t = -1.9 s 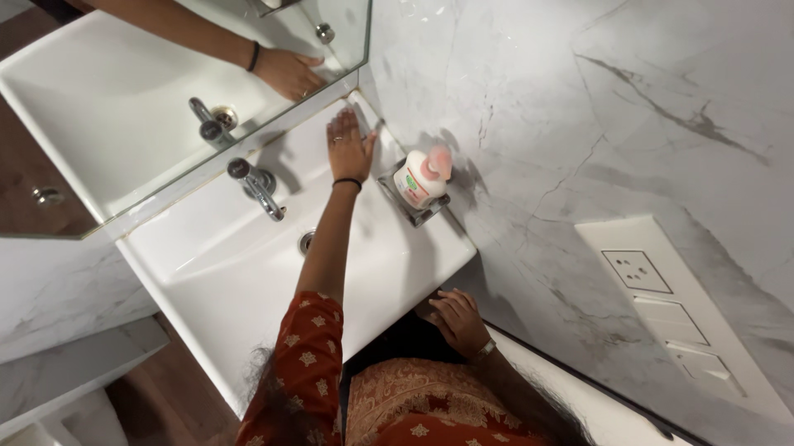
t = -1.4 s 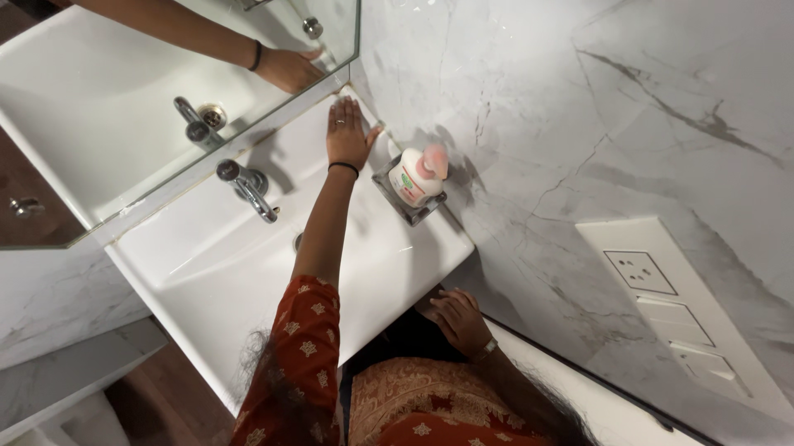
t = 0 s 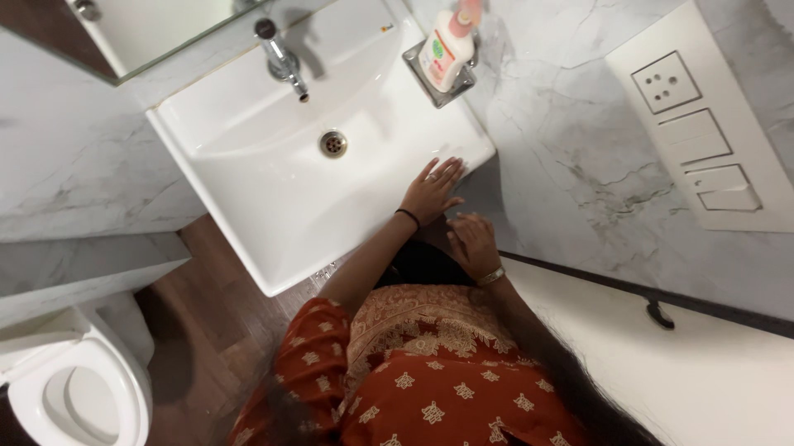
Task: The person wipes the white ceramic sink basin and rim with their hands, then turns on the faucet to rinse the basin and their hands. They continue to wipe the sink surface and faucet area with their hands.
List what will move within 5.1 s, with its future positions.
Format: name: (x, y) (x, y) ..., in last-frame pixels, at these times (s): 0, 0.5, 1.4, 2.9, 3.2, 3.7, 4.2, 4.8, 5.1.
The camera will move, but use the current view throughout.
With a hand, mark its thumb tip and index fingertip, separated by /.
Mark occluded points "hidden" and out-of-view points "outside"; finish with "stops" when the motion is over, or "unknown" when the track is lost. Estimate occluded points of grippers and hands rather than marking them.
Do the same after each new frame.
left hand: (462, 202)/(463, 165) (324, 281)/(298, 251) (246, 247)/(225, 229) (205, 254)/(236, 235) (226, 284)/(263, 266) (306, 198)/(289, 196) (337, 171)/(307, 151) (210, 224)/(223, 218) (254, 272)/(253, 258)
right hand: (450, 233)/(451, 222) (442, 205)/(445, 188) (422, 228)/(423, 211) (402, 241)/(402, 225) (406, 245)/(405, 228) (426, 244)/(428, 228) (457, 249)/(462, 233) (414, 240)/(413, 224) (401, 239)/(399, 225)

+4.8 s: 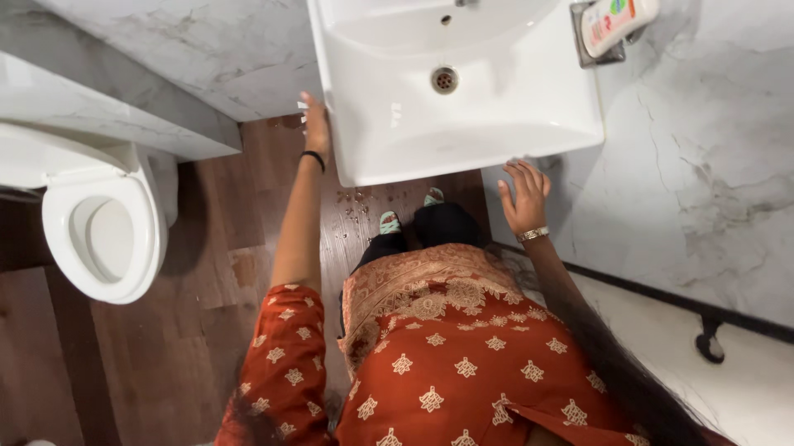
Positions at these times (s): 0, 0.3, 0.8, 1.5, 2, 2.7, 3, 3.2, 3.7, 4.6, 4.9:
left hand: (309, 98)/(314, 102) (333, 157)/(329, 150) (360, 190)/(341, 137) (436, 190)/(462, 128) (523, 164)/(575, 122) (580, 144)/(620, 124) (569, 101)/(568, 97) (463, 106)/(463, 83) (448, 107)/(442, 83) (322, 159)/(305, 162) (328, 118)/(313, 104)
right hand: (502, 182)/(507, 168) (493, 175)/(496, 162) (490, 179)/(493, 166) (535, 221)/(541, 209) (576, 260)/(583, 252) (585, 245)/(591, 238) (578, 224)/(581, 216) (572, 200)/(574, 193) (574, 171)/(574, 165) (539, 149)/(538, 142) (524, 143)/(522, 136)

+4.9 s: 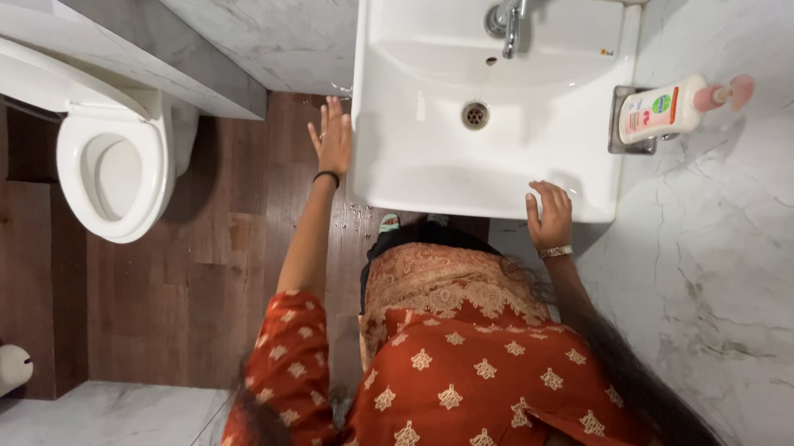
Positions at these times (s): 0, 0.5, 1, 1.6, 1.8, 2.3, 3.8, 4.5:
left hand: (346, 119)/(334, 100) (354, 190)/(343, 165) (376, 218)/(383, 190) (309, 192)/(364, 178) (315, 178)/(367, 172) (325, 140)/(366, 124) (367, 4)/outside (365, 75)/(349, 82)
right hand: (532, 195)/(533, 187) (523, 194)/(524, 185) (515, 204)/(516, 194) (524, 211)/(525, 202) (532, 213)/(534, 204) (549, 215)/(551, 206) (541, 211)/(545, 203) (534, 218)/(538, 209)

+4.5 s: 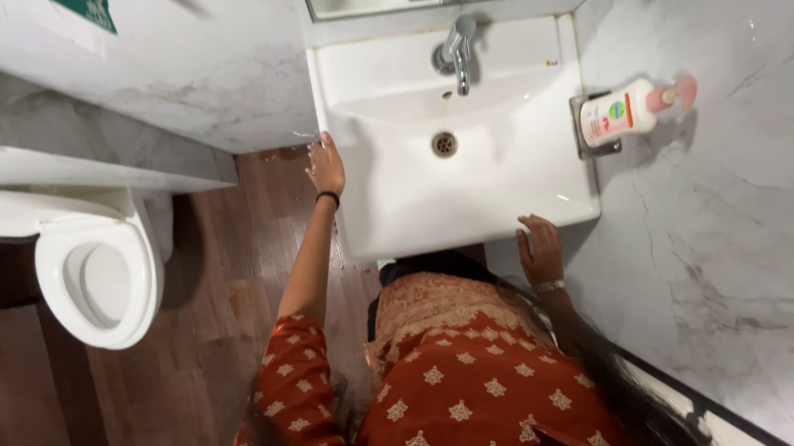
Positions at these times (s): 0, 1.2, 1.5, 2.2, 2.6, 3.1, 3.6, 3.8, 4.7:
left hand: (325, 134)/(312, 142) (420, 249)/(388, 221) (408, 263)/(376, 231) (436, 275)/(415, 245) (445, 175)/(424, 173) (428, 201)/(402, 179) (416, 257)/(397, 227) (431, 257)/(414, 225) (475, 265)/(475, 230)
right hand: (520, 231)/(521, 221) (524, 305)/(527, 294) (532, 311)/(535, 301) (523, 315)/(527, 305) (540, 324)/(544, 314) (549, 321)/(553, 313) (536, 305)/(539, 295) (537, 306)/(540, 296) (548, 315)/(552, 306)

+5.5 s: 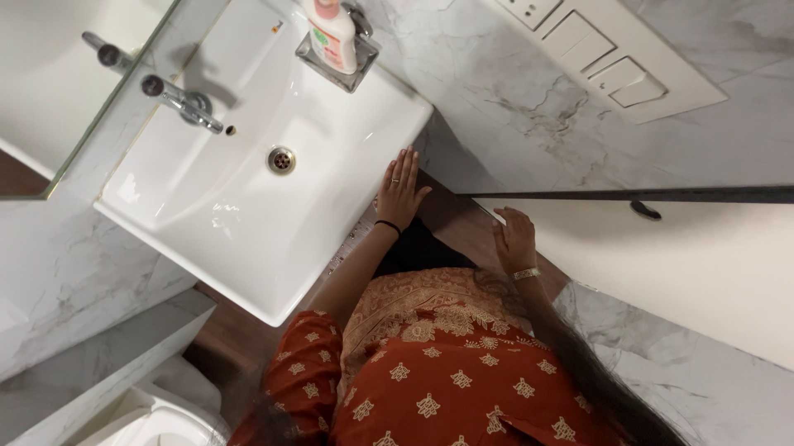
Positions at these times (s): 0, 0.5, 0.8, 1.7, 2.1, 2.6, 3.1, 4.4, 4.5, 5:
left hand: (431, 188)/(414, 154) (389, 159)/(375, 155) (307, 186)/(293, 186) (311, 169)/(282, 174) (433, 172)/(419, 138) (429, 168)/(425, 135) (389, 221)/(383, 193) (309, 327)/(274, 326) (312, 326)/(273, 324) (324, 318)/(255, 316)
right hand: (496, 221)/(497, 211) (483, 211)/(482, 201) (469, 202)/(468, 191) (469, 205)/(468, 194) (469, 210)/(468, 200) (480, 218)/(480, 208) (465, 215)/(463, 204) (321, 314)/(265, 282) (330, 304)/(276, 269) (332, 295)/(305, 234)

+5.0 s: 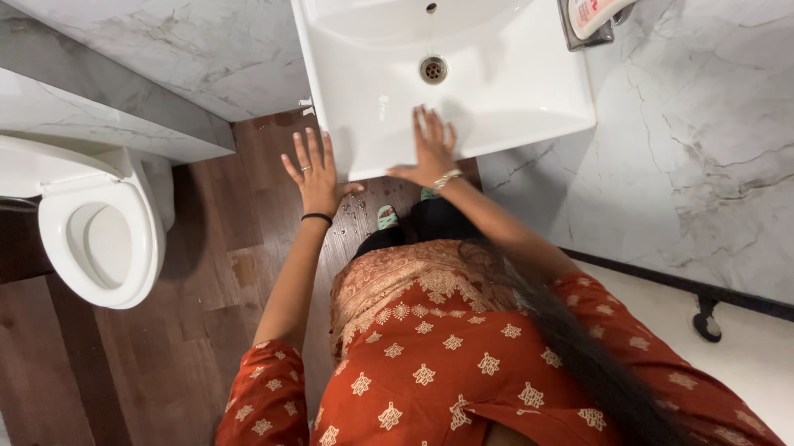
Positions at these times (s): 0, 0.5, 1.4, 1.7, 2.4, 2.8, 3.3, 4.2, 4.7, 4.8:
left hand: (365, 191)/(322, 134) (360, 185)/(304, 134) (362, 191)/(300, 140) (362, 195)/(301, 141) (363, 196)/(302, 143) (364, 197)/(302, 142) (365, 193)/(301, 142) (357, 198)/(317, 134) (318, 181)/(331, 137) (331, 184)/(332, 136)
right hand: (388, 179)/(418, 110) (381, 181)/(418, 115) (420, 191)/(432, 151) (463, 181)/(481, 140) (565, 161)/(603, 131) (613, 117)/(597, 133) (566, 126)/(530, 156) (448, 96)/(461, 94) (441, 86)/(447, 83) (442, 85)/(446, 83)

